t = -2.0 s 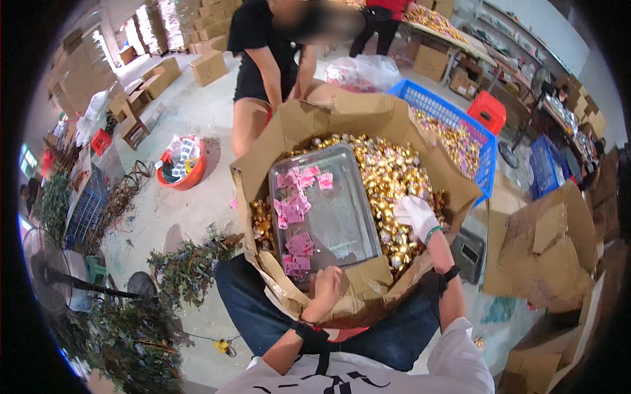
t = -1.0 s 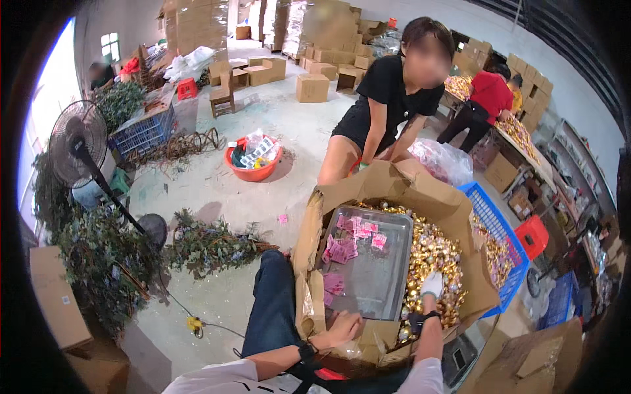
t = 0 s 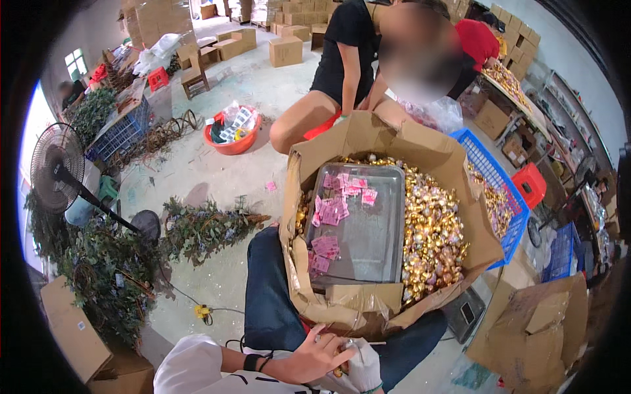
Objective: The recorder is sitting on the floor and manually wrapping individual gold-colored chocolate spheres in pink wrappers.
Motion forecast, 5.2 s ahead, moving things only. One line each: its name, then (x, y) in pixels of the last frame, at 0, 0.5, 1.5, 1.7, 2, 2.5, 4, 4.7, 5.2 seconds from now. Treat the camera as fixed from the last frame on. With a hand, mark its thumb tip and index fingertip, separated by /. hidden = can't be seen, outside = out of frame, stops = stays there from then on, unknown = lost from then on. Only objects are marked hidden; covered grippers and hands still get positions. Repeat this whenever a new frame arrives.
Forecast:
shiny gold ornament: (340, 366) (326, 346) (310, 351) (315, 350) (311, 353) (308, 354) (304, 374) (318, 376) (319, 363)
pink paper tag: (376, 343) (383, 341) (348, 339) (342, 338) (334, 341) hidden (325, 355) (329, 348) (332, 343)
left hand: (338, 358)/(354, 347) (319, 356)/(328, 335) (304, 359)/(315, 342) (302, 355)/(318, 340) (298, 358)/(313, 343) (300, 348)/(307, 340) (302, 374)/(320, 373) (308, 386)/(318, 381) (317, 365)/(333, 356)
right hand: (345, 354)/(344, 346) (362, 344)/(353, 342) (331, 361)/(327, 358) (333, 356)/(333, 355) (331, 358)/(330, 356) (327, 359)/(324, 358) (316, 371)/(303, 369) (334, 374)/(330, 379) (330, 361)/(333, 359)

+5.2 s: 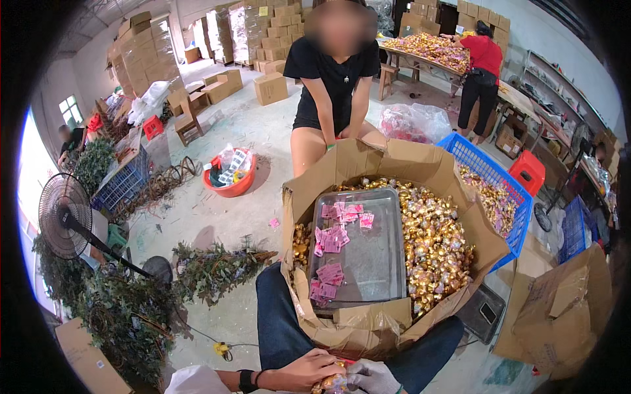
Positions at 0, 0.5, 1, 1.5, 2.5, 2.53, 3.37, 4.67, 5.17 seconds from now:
shiny gold ornament: (333, 381) (282, 319) (215, 378) (321, 333) (327, 391) (327, 391) (327, 391) (330, 393) outside
pink paper tag: (347, 361) (355, 357) (362, 354) (342, 361) (362, 381) (362, 382) (356, 380) (359, 379) (363, 382)
left hand: (332, 383)/(346, 373) (305, 315)/(296, 288) (231, 334)/(193, 297) (323, 341)/(325, 316) outside/(326, 382) outside/(326, 382) outside/(327, 387) outside/(324, 385) outside/(326, 388)
right hand: (347, 379)/(350, 376) (343, 379)/(338, 372) (345, 376)/(351, 372) (350, 376)/(354, 373) outside/(336, 386) outside/(336, 386) outside/(332, 388) outside/(337, 393) outside/(342, 393)

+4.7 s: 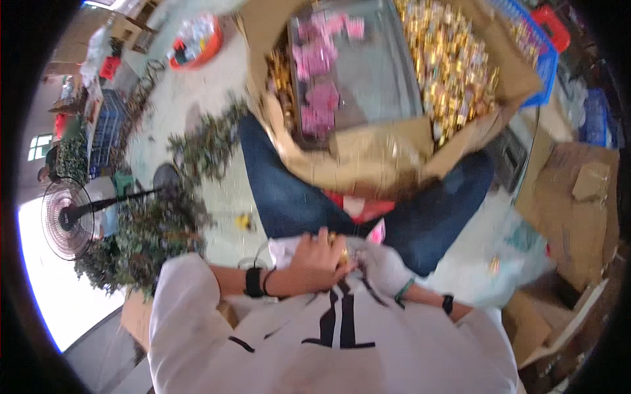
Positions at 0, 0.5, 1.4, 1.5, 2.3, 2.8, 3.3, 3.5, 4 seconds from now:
shiny gold ornament: (345, 256) (349, 261) (349, 265) (348, 267) (353, 264) (354, 262) (355, 267) (354, 267) (356, 244)
pink paper tag: (377, 232) (380, 237) (378, 241) (379, 241) (379, 238) (379, 238) (383, 243) (381, 241) (400, 224)
left hand: (352, 266)/(337, 246) (353, 279)/(338, 250) (355, 283)/(337, 257) (356, 282)/(339, 258) (359, 276)/(340, 259) (360, 275)/(342, 255) (359, 281)/(343, 259) (358, 282)/(342, 259) (361, 259)/(351, 235)
right hand: (361, 261)/(355, 253) (365, 269)/(359, 253) (367, 271)/(364, 264) (367, 272)/(364, 265) (369, 267)/(371, 266) (368, 265)/(370, 268) (369, 274)/(371, 270) (371, 270)/(368, 268) (379, 250)/(375, 249)

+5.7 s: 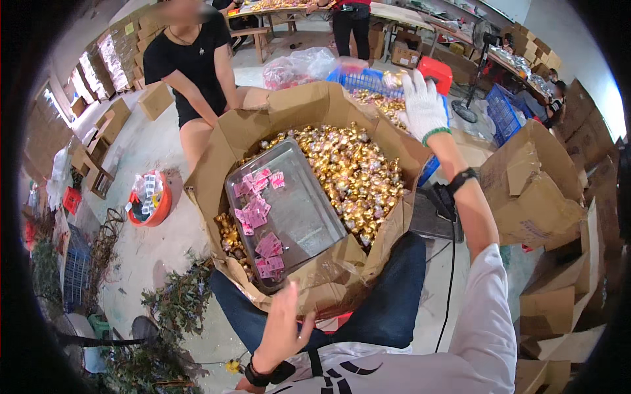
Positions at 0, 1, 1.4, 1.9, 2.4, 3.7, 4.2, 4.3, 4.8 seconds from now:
shiny gold ornament: hidden hidden hidden hidden hidden (296, 259) (306, 269) (313, 266) (310, 263)
left hand: (312, 317)/(290, 283) (367, 284)/(346, 280) (319, 253)/(337, 257) (223, 203)/(227, 204) (210, 212)/(222, 214) (298, 260)/(291, 254) (308, 259)/(306, 262) (316, 258)/(311, 259) (317, 255)/(311, 255)
right hand: (396, 116)/(402, 84) (288, 204)/(291, 208) (292, 201)/(294, 202) (284, 295)/(288, 282) (275, 316)/(277, 329) (303, 238)/(303, 248) (279, 244)/(277, 238) (286, 242)/(285, 237) (342, 226)/(340, 227)

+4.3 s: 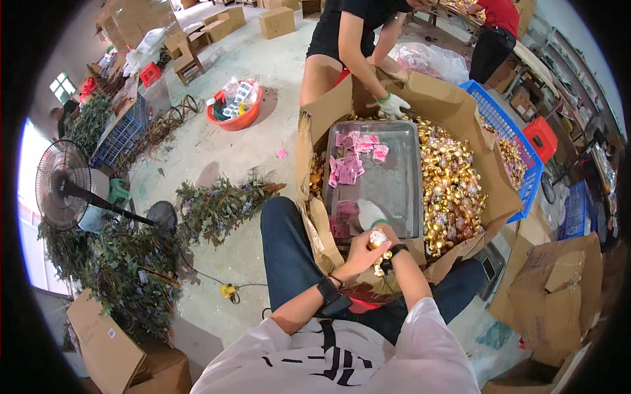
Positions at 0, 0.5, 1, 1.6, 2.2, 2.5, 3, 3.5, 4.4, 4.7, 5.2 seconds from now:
shiny gold ornament: (380, 246) (376, 242) (373, 237) (376, 237) (373, 238) (370, 241) (365, 239) (356, 236) (357, 236) (374, 242) (374, 251)
pink paper tag: hidden (412, 228) (395, 228) (397, 220) (391, 234) (377, 227) hidden hidden (383, 260) (401, 239) (396, 237)
pink paper tag: hidden (404, 225) (384, 222) (386, 221) (387, 219) (384, 218) (389, 222) stops
left hand: (387, 241)/(381, 239) (388, 239)/(380, 235) (381, 230)/(372, 233) (383, 233)/(373, 236) (381, 233)/(373, 234) (376, 235)/(371, 230) (370, 235)/(369, 236) (359, 226)/(359, 229) (363, 228)/(359, 229) (381, 250)/(369, 234) (380, 262)/(372, 243)
right hand: (357, 211)/(358, 205) (418, 226)/(415, 225) (398, 230)/(403, 216) (399, 225)/(397, 217) (397, 223)/(395, 218) (381, 227)/(381, 219) (373, 234)/(376, 221) (367, 259)/(369, 257) (390, 259)/(379, 278) (396, 234)/(390, 253) (389, 235)/(383, 255)

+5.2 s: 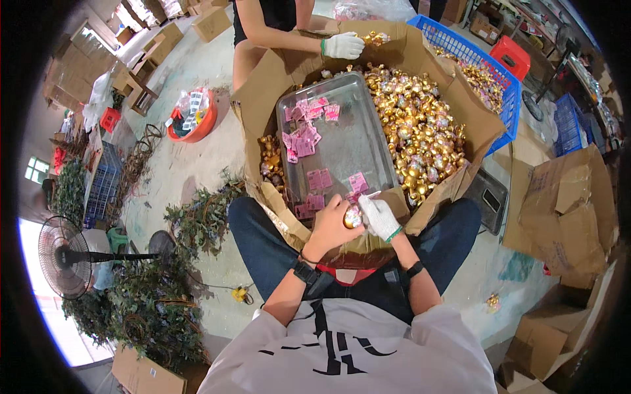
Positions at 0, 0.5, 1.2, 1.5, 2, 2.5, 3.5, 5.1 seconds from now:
pink paper tag: (372, 195) (373, 195) (362, 189) (361, 192) (356, 198) (356, 198) (356, 199) (366, 195)
right hand: (363, 195)/(364, 217) (365, 196)/(362, 206) (363, 196)/(358, 203) (363, 197)/(358, 203) (361, 202)/(359, 209) (360, 200)/(359, 209) (357, 203)/(360, 213) (362, 208)/(366, 223)

